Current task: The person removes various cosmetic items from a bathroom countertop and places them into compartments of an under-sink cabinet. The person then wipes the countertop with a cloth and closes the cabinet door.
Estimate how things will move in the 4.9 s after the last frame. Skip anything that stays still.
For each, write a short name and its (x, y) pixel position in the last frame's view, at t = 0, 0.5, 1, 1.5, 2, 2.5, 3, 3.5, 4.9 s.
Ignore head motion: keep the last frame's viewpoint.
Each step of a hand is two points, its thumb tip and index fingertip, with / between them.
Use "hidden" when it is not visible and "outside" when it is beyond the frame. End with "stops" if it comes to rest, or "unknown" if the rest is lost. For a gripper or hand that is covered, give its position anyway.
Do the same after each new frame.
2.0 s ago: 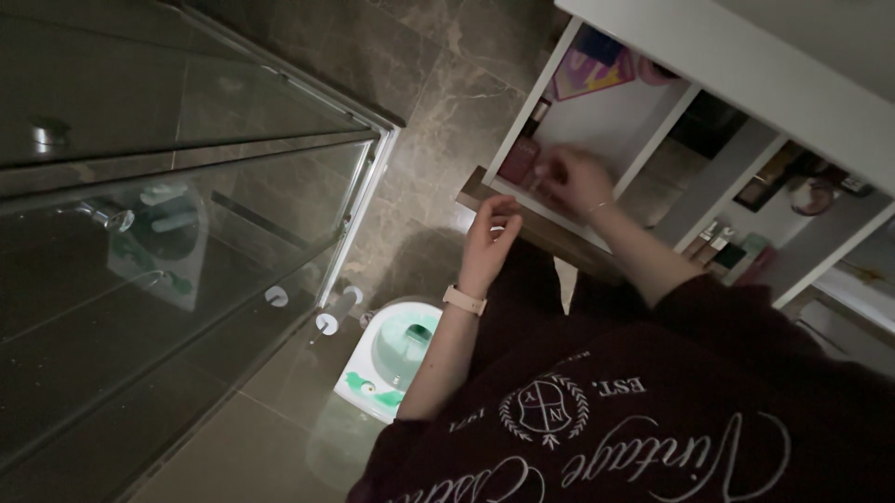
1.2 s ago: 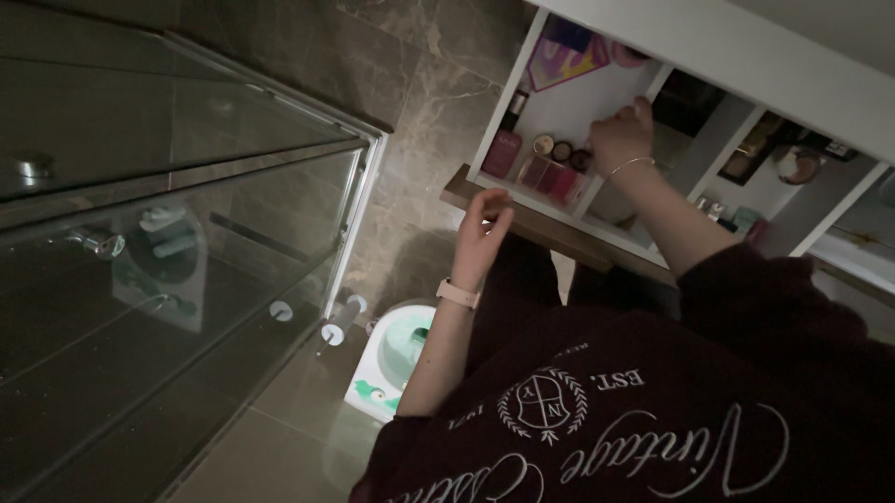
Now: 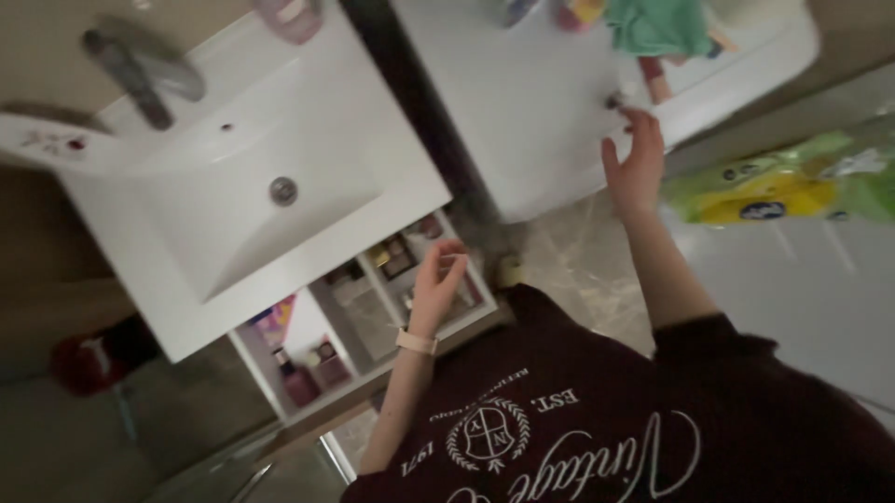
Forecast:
green cleaning cloth: (657, 24) (657, 24) hidden hidden hidden hidden hidden (663, 36) (586, 108)
small pink bottle with white cap: (620, 105) (582, 139) (442, 274) (334, 280) (364, 272) (318, 295) stops
left hand: (464, 261)/(463, 248) (488, 252)/(488, 236) (442, 270)/(446, 263) (352, 356)/(336, 348) (343, 365)/(336, 352) (355, 339)/(345, 325) (405, 299)/(407, 286) (499, 266)/(502, 258) (501, 264)/(504, 255)
right hand: (604, 142)/(617, 111) (584, 143)/(591, 128) (454, 269)/(453, 256) (363, 267)/(359, 259) (401, 252)/(400, 248) (386, 264)/(384, 257) (511, 238)/(504, 227) (665, 62)/(704, 28) (643, 104)/(679, 85)

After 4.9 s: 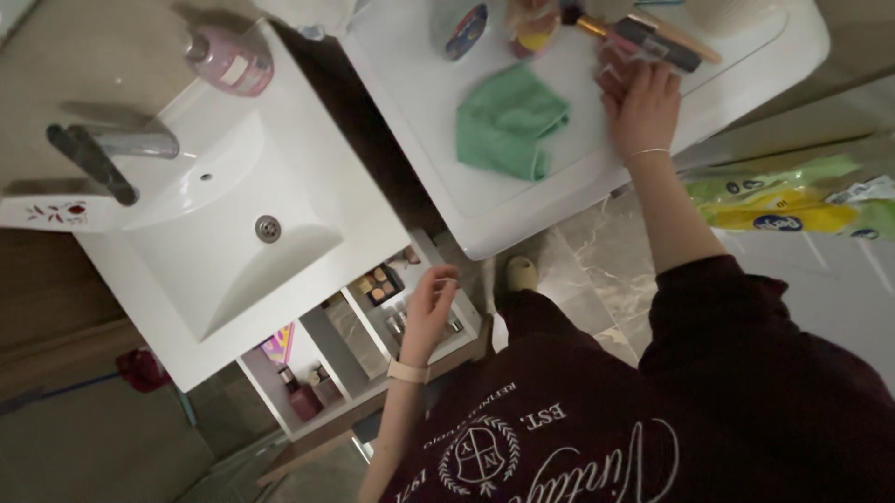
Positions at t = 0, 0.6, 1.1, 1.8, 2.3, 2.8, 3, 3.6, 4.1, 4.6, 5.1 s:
pink cosmetic tube: (613, 73) (483, 283) (415, 336) (377, 355) (413, 325) (430, 261) (445, 249) (446, 236) (425, 242) (426, 239) (424, 233)
brown cosmetic tube: (625, 56) (476, 269) (401, 329) (367, 349) (403, 316) (423, 253) (438, 242) (440, 230) (419, 236) (420, 234) (418, 229)
left hand: (452, 282)/(457, 272) (440, 277)/(452, 251) (396, 337)/(392, 319) (367, 370)/(374, 352) (389, 335)/(395, 316) (367, 330)/(366, 318) (366, 336)/(365, 323) (368, 334)/(370, 322) (362, 336)/(369, 328) (366, 333)/(373, 325) (368, 333)/(376, 325)
right hand: (605, 94)/(640, 68) (494, 294)/(495, 250) (421, 350)/(388, 325) (395, 359)/(361, 339) (432, 328)/(410, 300) (442, 266)/(439, 240) (443, 260)/(434, 234) (455, 241)/(446, 224) (434, 237)/(432, 225) (442, 242)/(435, 229) (439, 234)/(435, 222)

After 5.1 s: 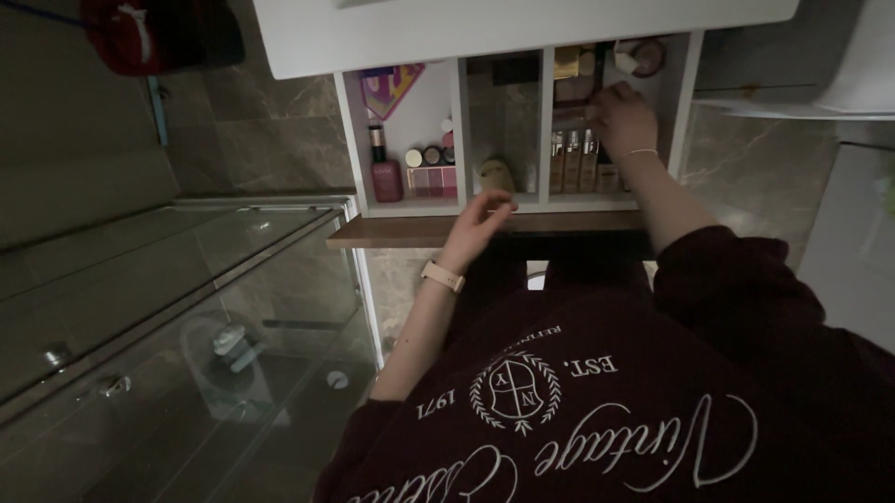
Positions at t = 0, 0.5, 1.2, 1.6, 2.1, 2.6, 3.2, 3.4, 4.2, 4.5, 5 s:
pink cosmetic tube: (576, 110) (622, 101) (535, 164) (503, 170) (428, 117) (447, 113) (453, 110) (456, 104) (423, 112) stops
brown cosmetic tube: (576, 102) (622, 93) (555, 157) (566, 129) (624, 106) (620, 124) (612, 111) (610, 104) (421, 139) (437, 116) (439, 110)
left hand: (509, 208)/(512, 199) (506, 206)/(508, 197) (536, 189)/(523, 150) (503, 190)/(498, 170) (443, 140)/(426, 129) (462, 120)/(462, 125) (460, 105)/(458, 119) (457, 107)/(463, 113) (450, 140)/(440, 128) (458, 112)/(451, 108) (453, 97)/(451, 107)
right hand: (598, 121)/(601, 105) (635, 113)/(649, 124) (577, 170)/(570, 143) (562, 136)/(571, 114) (622, 98)/(637, 119) (632, 133)/(648, 148) (650, 110)/(673, 102) (650, 102)/(672, 93) (473, 140)/(490, 113) (533, 144)/(533, 133) (544, 153)/(543, 141)

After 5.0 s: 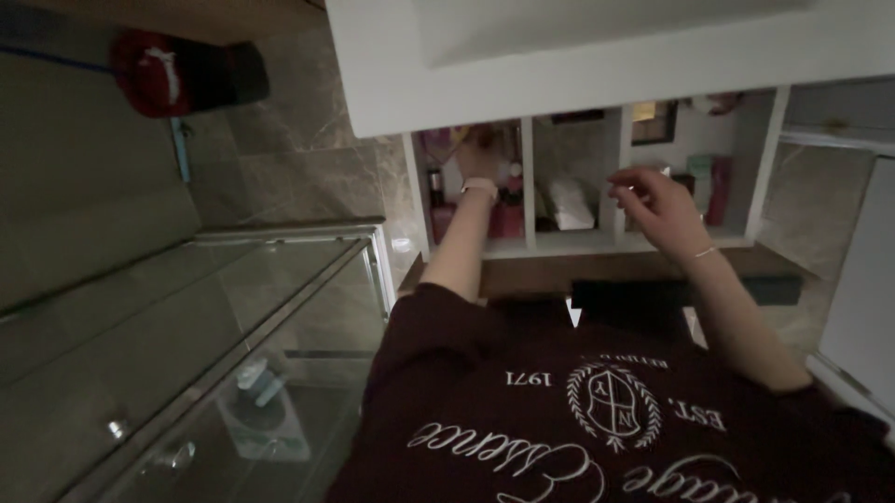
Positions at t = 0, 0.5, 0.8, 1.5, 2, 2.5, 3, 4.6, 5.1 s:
long dark gray cosmetic item: hidden hidden hidden outside outside (869, 170) (764, 192) outside outside
left hand: (499, 125)/(493, 134) (397, 214)/(389, 203) (433, 192)/(425, 180) (571, 197)/(571, 189) (590, 211)/(593, 202) (743, 223)/(736, 185) (742, 209)/(744, 191) (547, 234)/(551, 227) (496, 252)/(499, 247)
right hand: (618, 189)/(614, 178) (765, 198)/(752, 192) (819, 211)/(803, 206) (889, 92)/outside outside (889, 199)/(884, 189) (802, 215)/(804, 194) unknown

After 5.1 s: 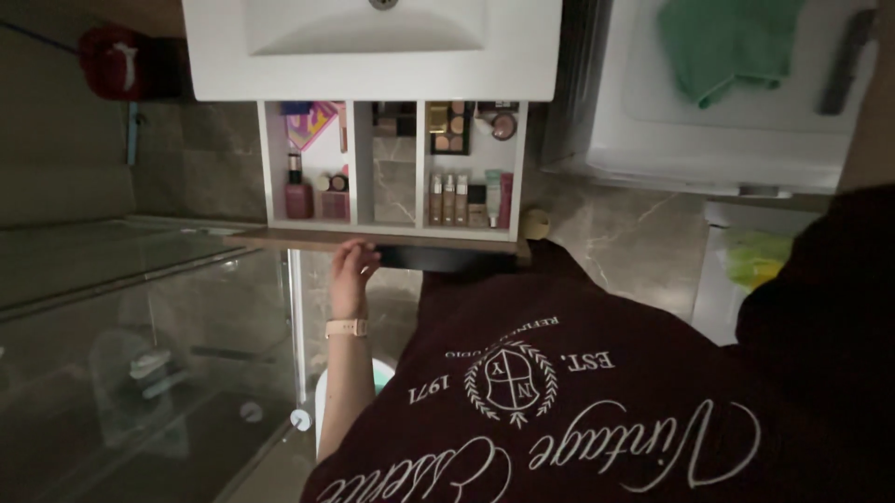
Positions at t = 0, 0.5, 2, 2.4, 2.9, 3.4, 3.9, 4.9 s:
green cleaning cloth: (727, 45) (727, 45) hidden (468, 220) (479, 218) (313, 195) (486, 233) (377, 119)
left hand: (357, 248)/(361, 243) (364, 272)/(360, 268) (349, 257)/(357, 255) (361, 222)/(369, 212) (312, 236)/(322, 224) (306, 256)/(316, 244) (328, 242)/(336, 232) (405, 282)/(410, 275)

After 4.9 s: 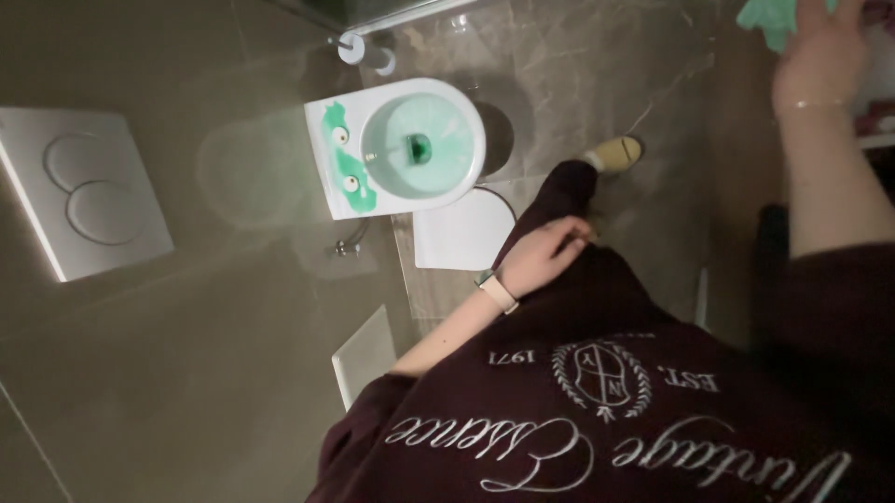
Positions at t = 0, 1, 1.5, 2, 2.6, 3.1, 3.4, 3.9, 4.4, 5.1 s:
white vanity drawer with wooden front: outside outside outside outside outside (838, 311) (818, 315) (749, 311) (766, 304) (773, 323)
green cleaning cloth: (772, 20) (672, 28) (707, 238) (614, 165) (626, 331) (625, 319) (635, 317) (658, 304) (699, 297) (712, 296)
left hand: (583, 241)/(591, 235) (547, 228)/(560, 216) (556, 217)/(572, 210) (541, 167)/(556, 162) (520, 96)/(522, 90) (551, 145)/(547, 135) (568, 153)/(566, 141) (590, 135)/(588, 133) (653, 115)/(642, 102) (657, 83)/(641, 83)
right hand: (817, 42)/outside (693, 84)/(676, 41) (687, 275)/(701, 250) (607, 214)/(602, 193) (645, 335)/(644, 323) (649, 316)/(655, 313) (657, 314)/(638, 317) (691, 306)/(671, 304) (744, 306)/(721, 302) (771, 307)/(738, 298)

